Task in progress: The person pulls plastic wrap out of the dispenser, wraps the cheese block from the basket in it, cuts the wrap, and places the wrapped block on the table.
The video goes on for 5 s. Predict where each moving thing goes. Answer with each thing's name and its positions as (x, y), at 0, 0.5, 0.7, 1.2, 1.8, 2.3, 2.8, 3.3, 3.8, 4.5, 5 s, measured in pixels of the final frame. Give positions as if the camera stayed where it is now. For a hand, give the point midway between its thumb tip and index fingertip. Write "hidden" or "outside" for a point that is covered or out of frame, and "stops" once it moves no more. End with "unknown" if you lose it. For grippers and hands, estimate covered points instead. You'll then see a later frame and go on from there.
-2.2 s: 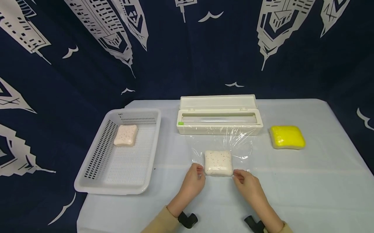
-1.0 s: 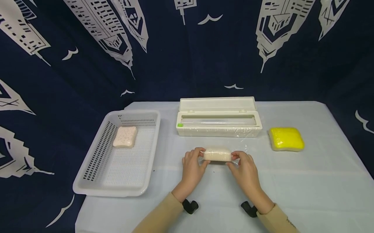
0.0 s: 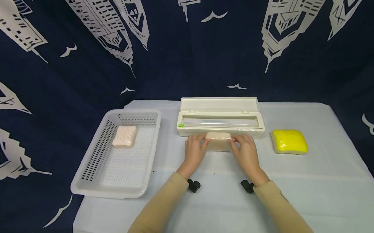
green cutter slider: (182, 126) (182, 126) (182, 126) (182, 126) (180, 126) (181, 126) (183, 125) (221, 126) (248, 127) (260, 128) (261, 128)
left hand: (213, 137) (210, 133) (200, 128) (190, 123) (189, 126) stops
right hand: (234, 140) (234, 136) (234, 135) (211, 125) (186, 125) (187, 124) (191, 126) (226, 127) (255, 127) (267, 128) (238, 133)

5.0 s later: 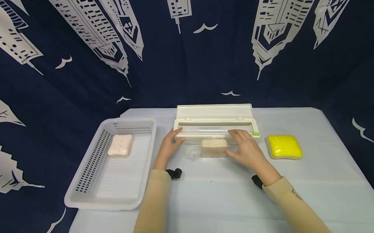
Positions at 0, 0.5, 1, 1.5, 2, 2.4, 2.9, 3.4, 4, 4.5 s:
white speckled cheese block: (214, 148) (214, 148) (214, 148) (215, 148) (214, 149) (214, 150) (213, 165) (211, 175) (215, 175) (215, 176)
clear plastic wrap sheet: (213, 149) (213, 149) (215, 148) (215, 149) (215, 151) (214, 153) (211, 170) (211, 186) (215, 185) (214, 184)
left hand: (187, 133) (188, 139) (210, 144) (208, 148) (208, 147) (208, 150) (206, 157) (213, 158) (214, 148) (203, 159)
right hand: (233, 139) (228, 143) (228, 144) (229, 147) (230, 151) (230, 153) (231, 164) (226, 187) (229, 191) (229, 163)

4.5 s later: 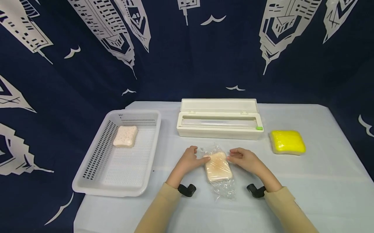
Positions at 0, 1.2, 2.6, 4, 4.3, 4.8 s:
left hand: (206, 151) (222, 159) (213, 172) (222, 172) (220, 166) (218, 164)
right hand: (232, 156) (224, 158) (228, 170) (226, 176) (226, 170) (228, 167)

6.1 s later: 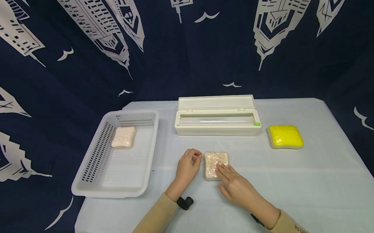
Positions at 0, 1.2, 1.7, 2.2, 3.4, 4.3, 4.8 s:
clear plastic wrap sheet: (217, 166) (217, 158) (217, 162) (214, 168) stops
left hand: (206, 156) (211, 145) (212, 163) (209, 173) (211, 177) (201, 162) (194, 156)
right hand: (221, 177) (230, 147) (229, 165) (226, 176) (230, 164) (232, 169) (224, 171)

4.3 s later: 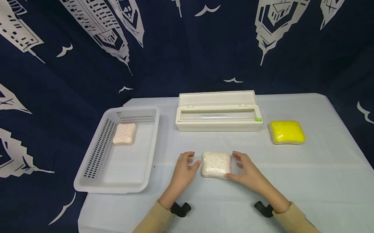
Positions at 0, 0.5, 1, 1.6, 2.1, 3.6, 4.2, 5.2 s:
white speckled cheese block: (216, 165) (216, 165) (234, 161) (297, 158) (295, 156) (303, 153) stops
clear plastic wrap sheet: (216, 165) (216, 165) (234, 161) (297, 158) (295, 156) (303, 153) stops
left hand: (202, 158) (195, 152) (197, 155) (197, 157) (197, 157) (197, 121) (186, 116) (187, 113)
right hand: (233, 165) (225, 167) (245, 161) (308, 158) (307, 155) (249, 119) (258, 112) (258, 115)

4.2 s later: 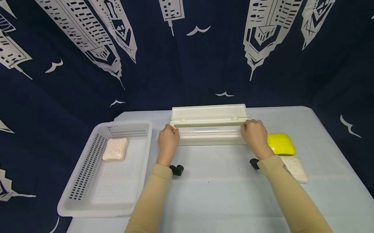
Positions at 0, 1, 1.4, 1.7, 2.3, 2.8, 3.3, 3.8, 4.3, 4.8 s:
left hand: (179, 130) (180, 127) (182, 124) (182, 121) (182, 121) (180, 120) (180, 121) (179, 122) (180, 122) (176, 118)
right hand: (249, 126) (250, 128) (246, 129) (236, 129) (222, 130) (227, 124) (242, 127) (248, 124) (249, 122) (251, 115)

